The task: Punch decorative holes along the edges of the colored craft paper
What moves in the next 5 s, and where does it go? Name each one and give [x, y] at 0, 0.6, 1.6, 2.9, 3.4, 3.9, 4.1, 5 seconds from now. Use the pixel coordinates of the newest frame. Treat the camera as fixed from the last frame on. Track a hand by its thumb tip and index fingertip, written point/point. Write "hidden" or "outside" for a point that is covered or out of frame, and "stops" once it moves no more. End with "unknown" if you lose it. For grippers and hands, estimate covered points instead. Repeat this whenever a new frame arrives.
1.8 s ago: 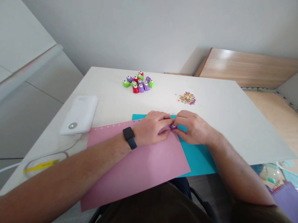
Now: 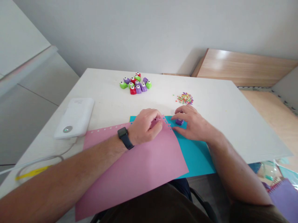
small purple craft punch: [179, 121] [179, 121] [179, 121] [179, 121] [180, 119] [177, 125] [177, 128] [176, 128]
pink craft paper sheet: [133, 160] [133, 160] [132, 160] [132, 160] [133, 160] [133, 159] [134, 160] [136, 155]
left hand: [161, 122]/[161, 123] [162, 122]/[160, 124] [162, 122]/[160, 124] [162, 122]/[160, 124] [164, 118]/[164, 115] [162, 117]/[163, 114] [162, 118]/[163, 114] [163, 114]/[163, 112]
right hand: [175, 128]/[172, 121] [171, 123]/[169, 124] [177, 120]/[170, 117] [188, 102]/[183, 104] [179, 121]/[179, 118] [179, 127]/[174, 124] [179, 130]/[173, 126] [177, 130]/[170, 126]

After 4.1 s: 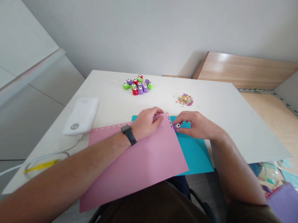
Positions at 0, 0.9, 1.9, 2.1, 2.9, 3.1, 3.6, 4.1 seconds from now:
left hand: [163, 117]/[164, 114] [164, 113]/[164, 112] [164, 114]/[166, 110] [166, 116]/[168, 113] [172, 133]/[171, 121] stops

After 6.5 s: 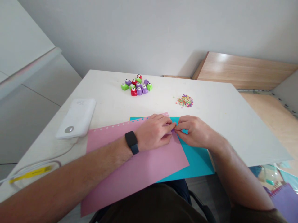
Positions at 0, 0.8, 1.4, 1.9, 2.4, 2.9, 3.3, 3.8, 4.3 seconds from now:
left hand: [170, 135]/[175, 128] [169, 134]/[174, 119] [169, 133]/[174, 120] [170, 135]/[174, 122] [171, 136]/[175, 127] [172, 137]/[177, 130] stops
right hand: [178, 130]/[177, 135] [178, 129]/[174, 126] [180, 132]/[175, 129] [179, 134]/[175, 131] [180, 135]/[176, 130] [180, 132]/[179, 136] [181, 134]/[180, 139] stops

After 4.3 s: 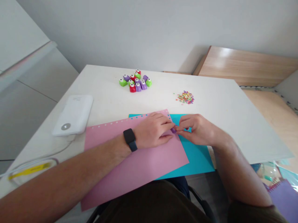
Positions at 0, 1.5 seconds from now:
small purple craft punch: [174, 129] [179, 122]
left hand: [172, 136]/[175, 128] [168, 128]/[173, 119]
right hand: [180, 132]/[178, 137] [181, 124]/[178, 121]

